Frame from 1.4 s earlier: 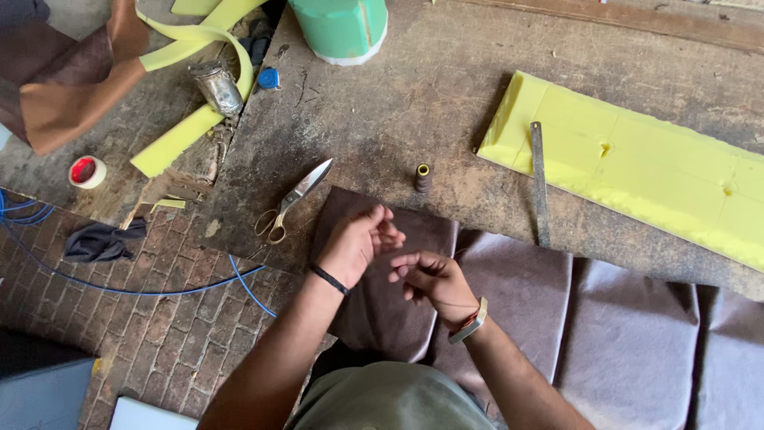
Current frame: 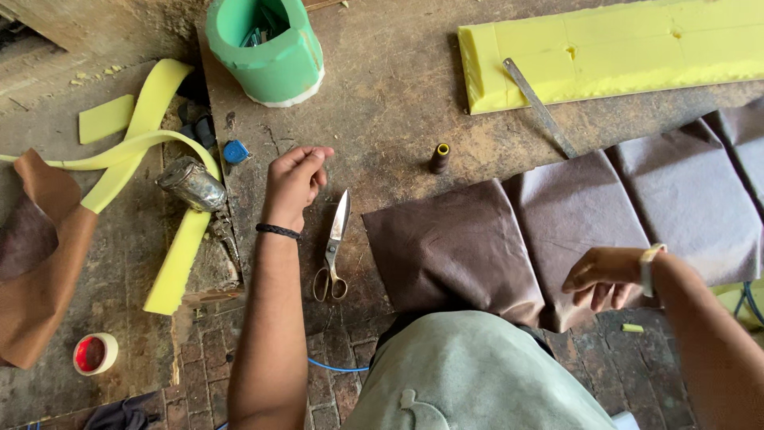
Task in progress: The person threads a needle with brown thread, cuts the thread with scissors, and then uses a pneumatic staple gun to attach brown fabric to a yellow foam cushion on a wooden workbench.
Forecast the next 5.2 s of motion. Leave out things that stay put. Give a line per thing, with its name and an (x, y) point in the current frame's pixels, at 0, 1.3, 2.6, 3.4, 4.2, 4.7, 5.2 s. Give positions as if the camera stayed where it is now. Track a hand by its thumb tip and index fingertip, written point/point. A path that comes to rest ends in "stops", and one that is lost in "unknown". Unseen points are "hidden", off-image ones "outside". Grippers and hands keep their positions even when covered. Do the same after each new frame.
length of brown thread: hidden (403, 106) (480, 144) (512, 251) (479, 255) (587, 181) (531, 73)
left hand: (322, 156)/(332, 155) (398, 101)/(402, 104) (473, 143)/(470, 147) (501, 238)/(500, 232) (458, 149)/(458, 138) (527, 173)/(527, 178) outside
right hand: (566, 286)/(560, 288) (406, 117)/(398, 117) (492, 123)/(480, 92) (518, 256)/(512, 240) (519, 345)/(515, 345) (650, 190)/(651, 186) (657, 157)/(652, 159)

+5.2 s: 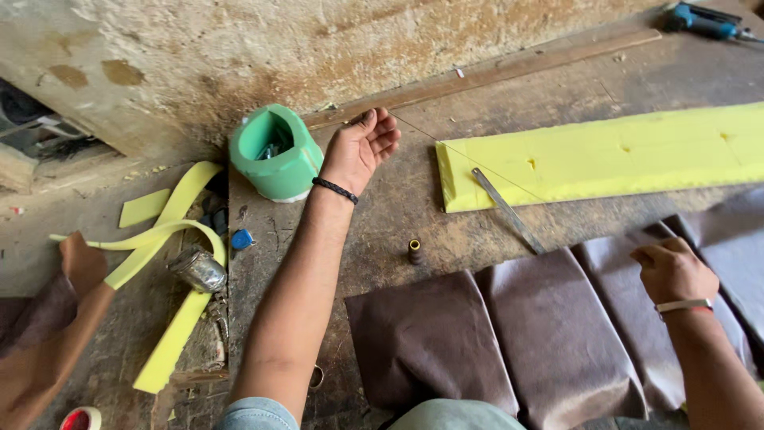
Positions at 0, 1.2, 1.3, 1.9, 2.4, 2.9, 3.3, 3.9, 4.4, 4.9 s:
length of brown thread: (501, 177) (320, 195) (321, 202) (398, 207) (394, 213) (401, 215) (398, 212) (310, 237) (328, 246) (399, 235)
left hand: (370, 114)/(381, 116) (169, 253)/(181, 251) (139, 284)/(153, 282) (350, 274)/(354, 276) (402, 237)/(399, 234) (393, 231)/(397, 229) (313, 224)/(314, 222) (113, 323)/(111, 317) (143, 346)/(140, 343) (333, 264)/(333, 247)
right hand: (640, 252)/(636, 253) (421, 152)/(424, 167) (420, 162)/(422, 173) (409, 185)/(410, 195) (405, 196)/(406, 210) (413, 204)/(413, 211) (419, 205)/(417, 213) (438, 182)/(439, 186) (441, 182)/(440, 190) (413, 215)/(412, 220)

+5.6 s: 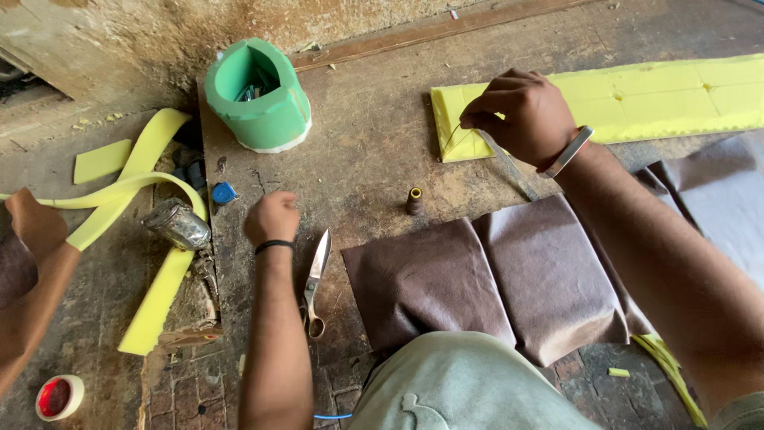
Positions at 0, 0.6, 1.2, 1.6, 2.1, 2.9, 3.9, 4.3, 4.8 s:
brass-handled scissors: (314, 282) hidden hidden hidden hidden (329, 291) (350, 268) (356, 270) (333, 239)
length of brown thread: (451, 139) (404, 149) (493, 108) (453, 128) (347, 160) (387, 160) (376, 163) (355, 170) (338, 248)
left hand: (288, 207)/(293, 199) (404, 170)/(403, 121) (361, 114)/(372, 124) (311, 146)/(321, 147) (309, 161)/(319, 162) (309, 177)/(317, 178) (317, 185)/(325, 189) (306, 194)/(314, 188) (348, 228)/(346, 240)
right hand: (464, 118)/(467, 116) (411, 136)/(413, 127) (613, 106)/(621, 112) (579, 115)/(580, 120) (361, 285)/(360, 279) (333, 320)/(340, 309) (355, 295)/(360, 316) (353, 299)/(362, 314) (364, 278)/(373, 236)

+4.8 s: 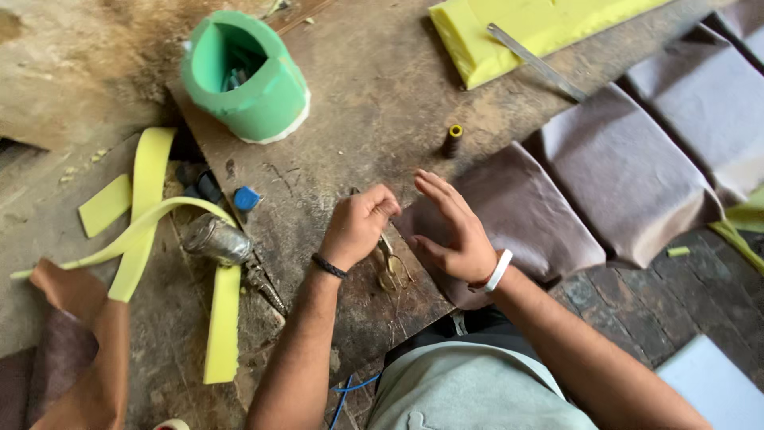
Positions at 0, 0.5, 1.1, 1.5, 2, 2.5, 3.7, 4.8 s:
brown thread spool with yellow core: (452, 140) (452, 140) (452, 140) (452, 140) (452, 140) (452, 140) (422, 156) (458, 189)
length of brown thread: (396, 217) (573, 215) (532, 206) (522, 199) (496, 113) stops
length of brown thread: hidden hidden hidden hidden hidden hidden (400, 201) (545, 273)
left hand: (389, 195)/(390, 208) (478, 119)/(481, 135) (467, 117)/(470, 131) (453, 120)/(457, 128) (474, 120)/(457, 117) (415, 233)/(411, 224) (366, 219)/(375, 227) (474, 141)/(469, 139)
right hand: (426, 240)/(424, 194) (589, 265)/(597, 258) (559, 287)/(567, 289) (547, 280)/(558, 288) (615, 289)/(637, 285) (436, 162)/(439, 128) (424, 163)/(433, 140) (585, 296)/(581, 297)

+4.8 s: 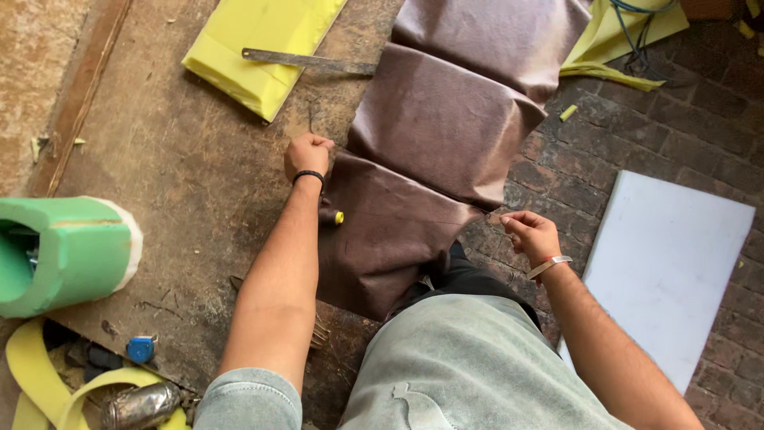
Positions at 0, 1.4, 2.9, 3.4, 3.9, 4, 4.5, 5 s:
length of brown thread: (460, 219) hidden (302, 102) (328, 89) (312, 105) (299, 120) (221, 218) (214, 273)
left hand: (332, 139)/(327, 140) (217, 185)/(179, 150) (220, 188)/(229, 184) (222, 191)/(232, 184) (234, 198)/(241, 191) (236, 192)/(243, 187) (187, 255)/(196, 252) outside/(103, 420)
right hand: (502, 217)/(501, 218) (261, 143)/(263, 136) (395, 5)/(400, 10) outside outside (415, 8)/outside (241, 184)/(253, 196) (291, 169)/(296, 175)

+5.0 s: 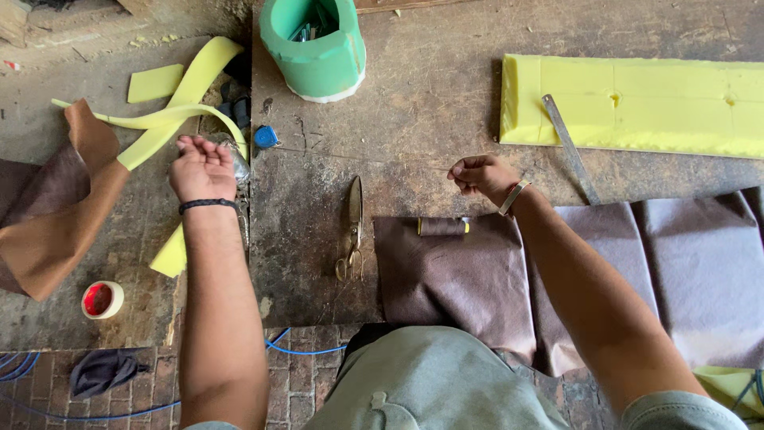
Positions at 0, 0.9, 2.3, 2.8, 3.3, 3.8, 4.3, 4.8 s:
brass-handled scissors: (353, 233) (353, 233) (353, 233) (353, 233) (353, 233) (358, 225) (366, 263) (333, 244)
length of brown thread: (340, 158) (376, 129) (485, 146) (491, 142) (445, 166) (440, 169) (446, 167) (446, 166)
left hand: (178, 140)/(189, 138) (320, 107)/(323, 109) (433, 155)/(437, 162) (367, 144)/(372, 148) (350, 152)/(359, 155) (341, 154)/(343, 158) (342, 153)/(348, 156) (352, 163)/(357, 168)
right hand: (453, 171)/(450, 177) (424, 150)/(418, 157) (556, 112)/(549, 134) (632, 140)/(624, 149) (524, 163)/(525, 156) (358, 268)/(370, 248) (377, 285)/(384, 303) (364, 271)/(372, 297)

